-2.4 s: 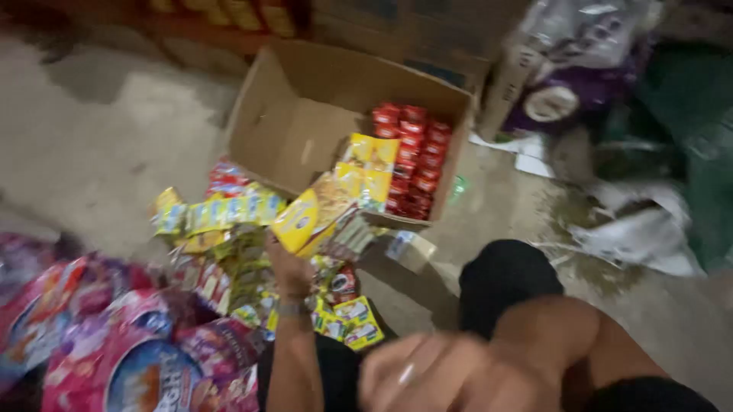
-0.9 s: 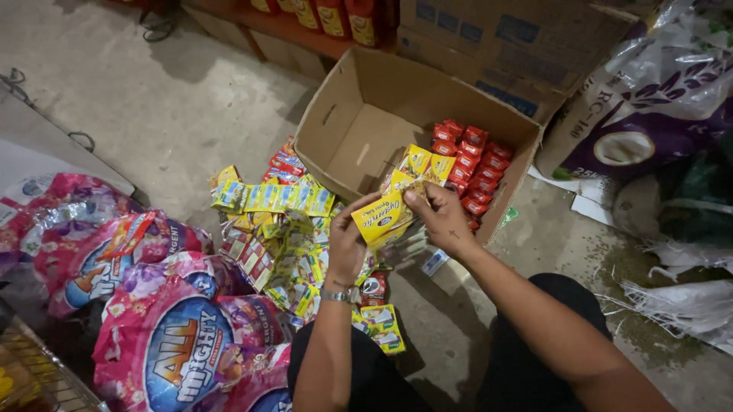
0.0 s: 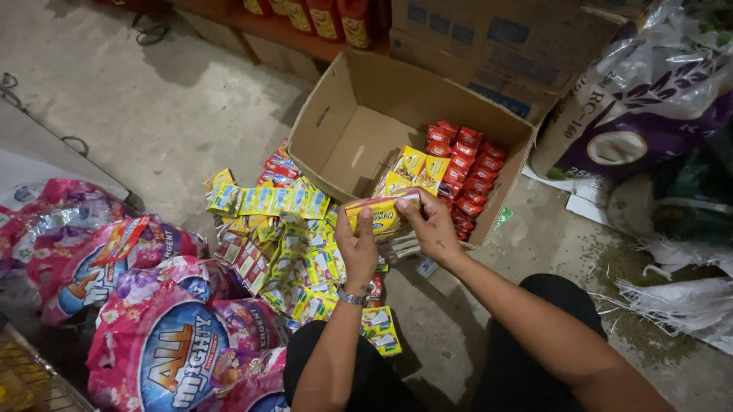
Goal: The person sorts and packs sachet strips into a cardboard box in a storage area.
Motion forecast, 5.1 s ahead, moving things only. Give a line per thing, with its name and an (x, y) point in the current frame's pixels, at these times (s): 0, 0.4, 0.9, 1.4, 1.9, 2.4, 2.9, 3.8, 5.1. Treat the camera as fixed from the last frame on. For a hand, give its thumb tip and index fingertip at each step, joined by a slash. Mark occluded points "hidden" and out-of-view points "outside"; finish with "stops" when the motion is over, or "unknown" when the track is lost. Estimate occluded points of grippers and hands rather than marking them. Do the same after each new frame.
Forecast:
yellow and maroon seasoning sachet strip: (384, 220) (383, 222) (389, 226) (391, 227) (387, 228) (392, 202) (432, 184) (387, 214) (418, 193)
left hand: (366, 208)/(367, 206) (365, 211)/(367, 211) (372, 214)/(371, 218) (374, 216)/(374, 219) (359, 217)/(370, 218) (394, 227)/(385, 209) (384, 223)/(384, 226) (347, 213)/(353, 201) (365, 210)/(392, 199)
right hand: (401, 201)/(395, 203) (401, 202)/(397, 207) (388, 220)/(387, 211) (393, 219)/(393, 218) (396, 208)/(396, 218) (419, 183)/(412, 181) (503, 144)/(487, 136) (407, 198)/(402, 204) (450, 170)/(444, 170)

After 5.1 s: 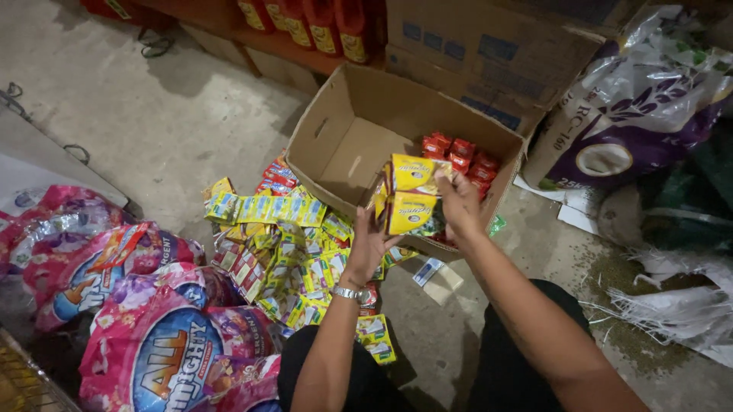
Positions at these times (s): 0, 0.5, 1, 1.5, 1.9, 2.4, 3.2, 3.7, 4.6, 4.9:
yellow and maroon seasoning sachet strip: (412, 197) (395, 197) (427, 150) (411, 178) (406, 182) (392, 184) (381, 183) stops
yellow and maroon seasoning sachet strip: (239, 269) (239, 269) (239, 269) (239, 269) (239, 269) (239, 269) (239, 269) (243, 261) (270, 260) (323, 274)
left hand: (358, 209)/(385, 200) (397, 217)/(389, 204) (398, 213)/(386, 194) (429, 232)/(419, 229) (430, 239)/(419, 232) (420, 256)/(411, 246) (295, 288)/(286, 282) (273, 279)/(270, 283) (312, 289)/(311, 280) (322, 284)/(338, 289)
right hand: (440, 172)/(434, 171) (403, 181)/(418, 168) (438, 138)/(437, 120) (418, 166)/(410, 149) (423, 183)/(412, 171) (405, 219)/(409, 221) (407, 251)/(417, 244) (419, 240)/(429, 228) (361, 263)/(368, 219) (334, 269)/(325, 262)

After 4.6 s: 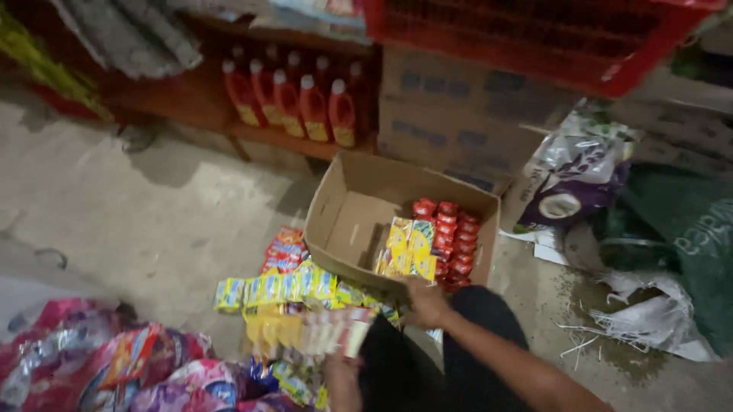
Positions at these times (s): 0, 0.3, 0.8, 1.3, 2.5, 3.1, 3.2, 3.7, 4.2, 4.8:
yellow and maroon seasoning sachet strip: (318, 333) (389, 339) (396, 306) (417, 349) (423, 355) (436, 319) (436, 329) (456, 365) (453, 342) (449, 340)
left hand: (357, 354)/(353, 346) (373, 348)/(388, 350) (355, 351)/(396, 325) (393, 346)/(409, 328) (396, 348)/(404, 352) (397, 358)/(433, 367) (393, 351)/(430, 354) (418, 355)/(427, 332) (414, 363)/(430, 337) (418, 358)/(425, 336)
right hand: (403, 320)/(400, 277) (399, 332)/(387, 326) (411, 292)/(403, 299) (432, 340)/(438, 327) (435, 362)/(429, 341) (476, 282)/(464, 285) (470, 295)/(455, 300) (465, 331)/(456, 340) (463, 307)/(464, 312) (464, 303)/(456, 317)

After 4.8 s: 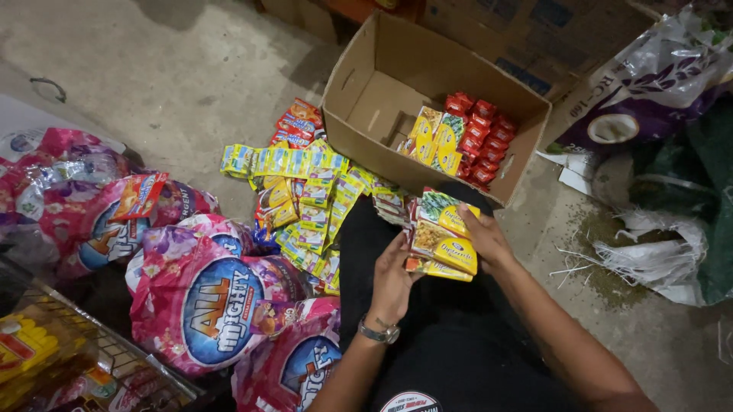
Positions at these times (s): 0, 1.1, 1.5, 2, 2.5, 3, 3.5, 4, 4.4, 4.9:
yellow and maroon seasoning sachet strip: (441, 236) (443, 237) (443, 242) (445, 264) (445, 281) (434, 269) (431, 259) stops
left hand: (407, 247)/(417, 229) (400, 245)/(403, 223) (405, 244)/(406, 222) (429, 271)/(412, 237) (438, 276)/(422, 243) (424, 265)/(409, 239) (422, 258)/(411, 260) (416, 258)/(412, 260) (423, 248)/(421, 249) (423, 254)/(421, 256)
right hand: (462, 207)/(449, 220) (482, 214)/(463, 215) (468, 225)/(463, 215) (466, 232)/(457, 232) (447, 237)/(443, 237) (446, 250)/(440, 242) (440, 252)/(438, 243) (436, 254)/(435, 248) (429, 258)/(431, 253) (437, 266)/(439, 267)

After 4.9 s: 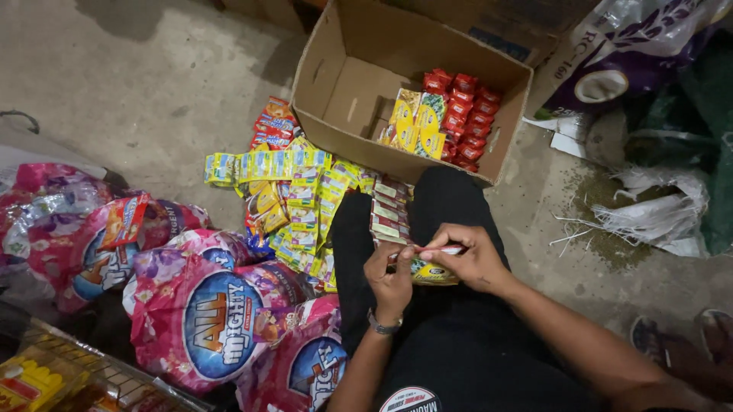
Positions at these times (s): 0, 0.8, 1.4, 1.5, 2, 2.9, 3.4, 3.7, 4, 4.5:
yellow and maroon seasoning sachet strip: (419, 253) (407, 243) (411, 235) (409, 235) (443, 210) (411, 236) (407, 240) (405, 239) (413, 237) (410, 235)
left hand: (410, 246)/(409, 249) (377, 225)/(385, 236) (397, 225)/(396, 227) (393, 224)/(394, 227) (378, 216)/(382, 210) (350, 206)/(384, 178) (344, 209)/(398, 187) (344, 222)/(395, 188) (381, 242)/(406, 217) (419, 238)/(418, 211)
right hand: (427, 256)/(429, 256) (419, 257)/(431, 214) (430, 227)/(435, 228) (428, 226)/(434, 228) (452, 198)/(448, 198) (437, 210)/(424, 219) (416, 228)/(422, 211) (416, 233)/(430, 213) (417, 237)/(431, 210) (423, 234)/(433, 204)

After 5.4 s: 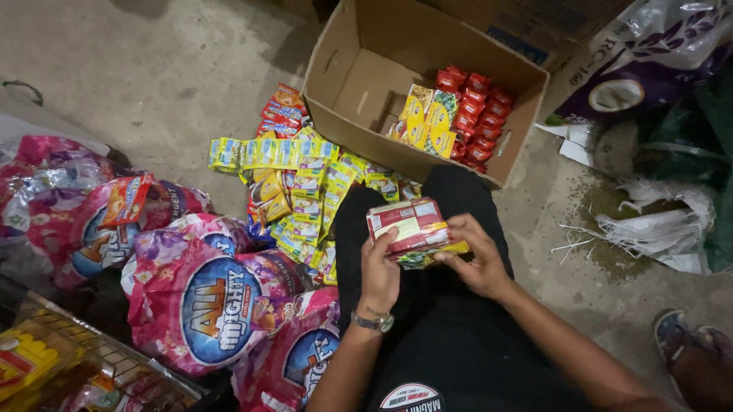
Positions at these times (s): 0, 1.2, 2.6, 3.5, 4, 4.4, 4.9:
yellow and maroon seasoning sachet strip: (429, 120) (429, 120) (429, 120) (449, 106) (432, 143) (433, 145) (451, 100)
yellow and maroon seasoning sachet strip: (412, 231) (391, 240) (416, 244) (516, 55) (421, 46) (372, 122) (369, 125)
left hand: (391, 232)/(400, 220) (335, 204)/(354, 184) (408, 251)/(400, 224) (447, 124)/(435, 108) (498, 143)/(481, 124) (501, 138)/(480, 134) (484, 136)/(457, 121)
right hand: (437, 257)/(444, 237) (435, 315)/(436, 286) (427, 222)/(422, 223) (533, 28)/(526, 36) (418, 32)/(409, 24) (370, 115)/(361, 110) (358, 97)/(353, 90)

